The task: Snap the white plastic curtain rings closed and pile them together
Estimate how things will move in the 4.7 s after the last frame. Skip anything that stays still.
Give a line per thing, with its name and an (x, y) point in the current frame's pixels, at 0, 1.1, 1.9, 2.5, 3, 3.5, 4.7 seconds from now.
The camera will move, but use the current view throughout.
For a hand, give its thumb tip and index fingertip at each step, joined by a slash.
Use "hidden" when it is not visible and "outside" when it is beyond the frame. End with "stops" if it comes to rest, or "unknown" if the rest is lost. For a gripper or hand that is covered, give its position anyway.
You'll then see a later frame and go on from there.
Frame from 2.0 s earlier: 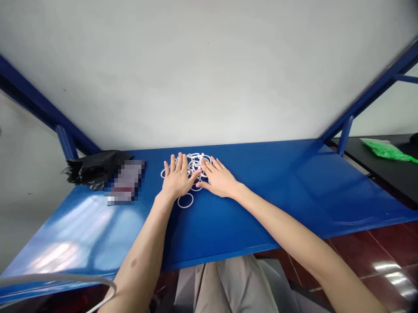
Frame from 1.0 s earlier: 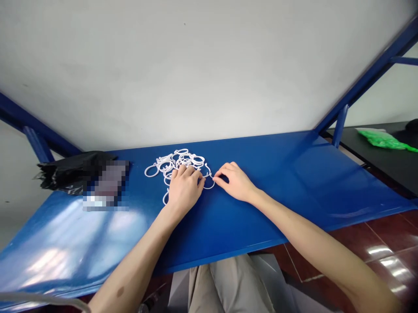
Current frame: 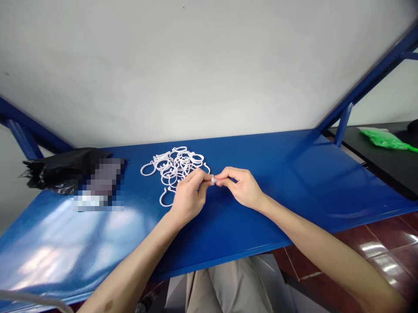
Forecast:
white plastic curtain ring: (213, 180) (249, 166) stops
white plastic curtain ring: (204, 170) (214, 172) (213, 181) (234, 167) (240, 166) stops
white plastic curtain ring: hidden hidden hidden hidden (196, 162) (211, 169) (217, 168)
left hand: (208, 178)/(212, 183) (214, 180)/(218, 179) (211, 175)/(212, 177) (198, 170)/(200, 158) (196, 170)/(194, 168) (208, 174)/(212, 167) (199, 167)/(201, 164)
right hand: (216, 179)/(214, 183) (220, 168)/(218, 169) (216, 178)/(215, 181) (234, 162)/(232, 164) (242, 158)/(241, 153) (214, 174)/(212, 165) (221, 165)/(222, 164)

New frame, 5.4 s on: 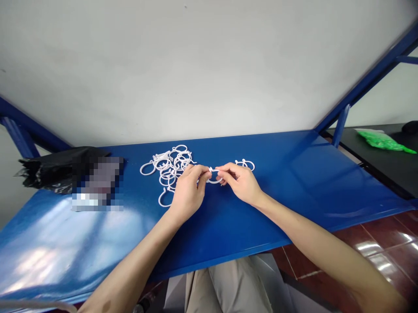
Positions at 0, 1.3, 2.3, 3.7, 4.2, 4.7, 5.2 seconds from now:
white plastic curtain ring: (214, 176) (244, 158) (244, 158) (244, 158) (244, 158) hidden hidden
white plastic curtain ring: hidden (204, 171) (216, 180) (242, 163) (242, 163) hidden hidden
white plastic curtain ring: hidden hidden hidden (214, 178) (216, 179) (223, 175) (240, 159)
left hand: (207, 172)/(210, 175) (209, 175)/(207, 179) (213, 177)/(215, 177) (208, 174)/(207, 176) (212, 175)/(213, 172) (210, 175)/(214, 171) (195, 177)/(196, 180)
right hand: (218, 172)/(214, 172) (219, 170)/(216, 171) (215, 177)/(219, 178) (217, 174)/(214, 172) (215, 174)/(217, 176) (221, 169)/(217, 172) (242, 152)/(238, 152)

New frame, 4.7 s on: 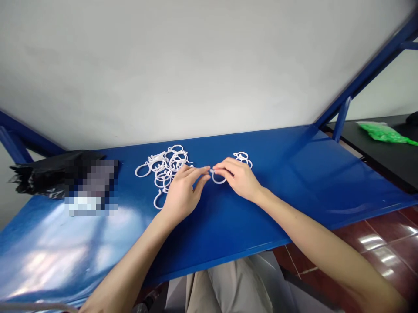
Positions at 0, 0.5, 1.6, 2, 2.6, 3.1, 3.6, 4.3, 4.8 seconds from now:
white plastic curtain ring: (219, 176) (237, 158) (236, 159) (236, 159) hidden hidden hidden hidden hidden
white plastic curtain ring: hidden (189, 176) (210, 177) (209, 181) (237, 159) (237, 159) (238, 159) (238, 159) hidden
white plastic curtain ring: hidden hidden hidden hidden hidden hidden (208, 185) (208, 183) (215, 166)
white plastic curtain ring: hidden hidden hidden hidden hidden (186, 168) (203, 172) (209, 174) (194, 171)
left hand: (206, 175)/(210, 171) (192, 178)/(193, 181) (205, 172)/(207, 173) (207, 175)/(209, 180) (193, 171)/(189, 169) (186, 170)/(189, 168) (195, 169)/(194, 160) (206, 173)/(202, 169) (188, 167)/(190, 165)
right hand: (217, 168)/(213, 172) (239, 150)/(235, 150) (214, 174)/(211, 171) (214, 178)/(208, 178) (237, 155)/(235, 152) (227, 161)/(224, 160) (213, 177)/(209, 169) (207, 190)/(206, 179) (219, 167)/(216, 159)

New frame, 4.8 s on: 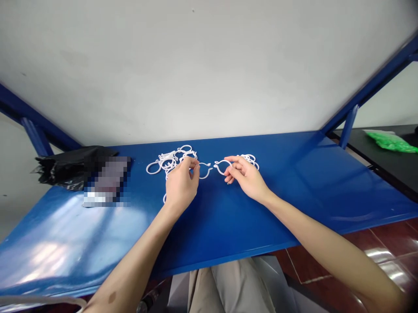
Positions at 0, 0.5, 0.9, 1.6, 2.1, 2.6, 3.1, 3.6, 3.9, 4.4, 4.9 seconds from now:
white plastic curtain ring: (223, 167) (220, 172) (217, 181) (242, 160) (232, 166) stops
white plastic curtain ring: (202, 170) hidden hidden (201, 176) (207, 171) (219, 176) (219, 180) (256, 157) (259, 158) (259, 159) (259, 161)
white plastic curtain ring: hidden hidden hidden hidden hidden hidden hidden hidden hidden (184, 157) (217, 176)
left hand: (197, 167)/(198, 165) (214, 171)/(216, 177) (213, 176)/(215, 182) (200, 179)/(202, 169) (207, 172)/(212, 167) (217, 171)/(218, 167) (218, 177)/(220, 176) (191, 171)/(194, 160) (193, 169)/(192, 160) (186, 161)/(188, 155) (214, 169)/(213, 165)
right hand: (227, 168)/(224, 160) (225, 171)/(219, 164) (220, 177)/(218, 179) (245, 154)/(242, 150) (242, 154)/(238, 153) (224, 174)/(222, 172) (221, 179)/(217, 182) (256, 151)/(251, 150) (257, 154)/(254, 156) (248, 153)/(247, 150) (223, 176)/(217, 169)

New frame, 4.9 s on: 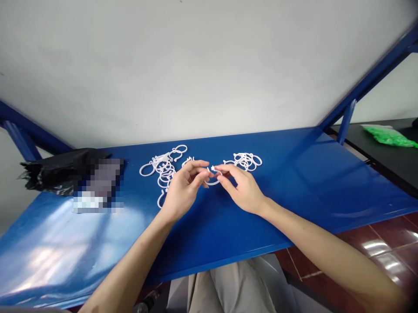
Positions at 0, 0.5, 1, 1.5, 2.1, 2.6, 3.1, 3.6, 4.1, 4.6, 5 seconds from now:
white plastic curtain ring: (212, 177) (215, 179) (223, 171) (262, 158) (261, 162) (264, 166) stops
white plastic curtain ring: hidden hidden hidden hidden (180, 158) (200, 167) (192, 170) (184, 165) stops
white plastic curtain ring: hidden hidden hidden hidden hidden (206, 178) (212, 173) (213, 175) (220, 166) (212, 176) (213, 182)
white plastic curtain ring: hidden hidden hidden hidden hidden (203, 179) (211, 176) (208, 180) (196, 176) stops
left hand: (209, 170)/(209, 165) (215, 174)/(215, 173) (209, 171)/(210, 165) (192, 169)/(193, 166) (180, 159)/(181, 152) (193, 162)/(196, 157) (189, 166)/(193, 160) (207, 176)/(210, 171) (194, 175)/(202, 160) (210, 169)/(209, 164) (209, 176)/(211, 167)
right hand: (220, 177)/(213, 169) (221, 176)/(215, 176) (226, 165)/(222, 164) (261, 155)/(259, 156) (259, 154)/(258, 155) (212, 184)/(212, 173) (217, 176)/(214, 169) (215, 175)/(219, 175) (222, 167)/(222, 154) (216, 177)/(217, 172) (218, 182)/(214, 185)

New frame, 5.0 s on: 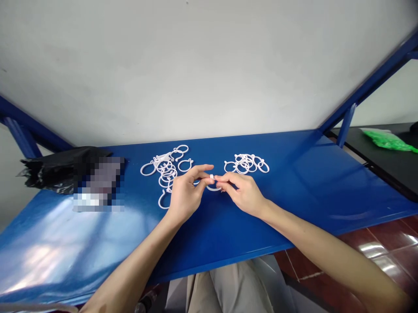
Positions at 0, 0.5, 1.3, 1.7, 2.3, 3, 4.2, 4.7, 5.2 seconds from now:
white plastic curtain ring: (185, 165) (185, 165) (185, 165) (185, 165) (185, 165) (187, 166) (214, 182) (227, 174) (259, 165)
white plastic curtain ring: (214, 183) (256, 159) (258, 176) stops
white plastic curtain ring: (197, 177) (197, 178) (203, 170) (217, 171) (215, 183) (263, 165) (269, 169) (269, 169) hidden
left hand: (210, 177)/(212, 168) (201, 174)/(202, 167) (205, 174)/(205, 177) (217, 181)/(217, 180) (213, 176)/(212, 184) (196, 175)/(193, 171) (213, 174)/(213, 175) (205, 173)/(211, 168) (180, 174)/(185, 166)
right hand: (219, 183)/(215, 186) (253, 155)/(249, 154) (248, 156)/(247, 158) (222, 174)/(220, 168) (220, 181)/(215, 185) (262, 161)/(261, 164) (220, 180)/(217, 182) (230, 168)/(226, 168) (257, 165)/(256, 166)

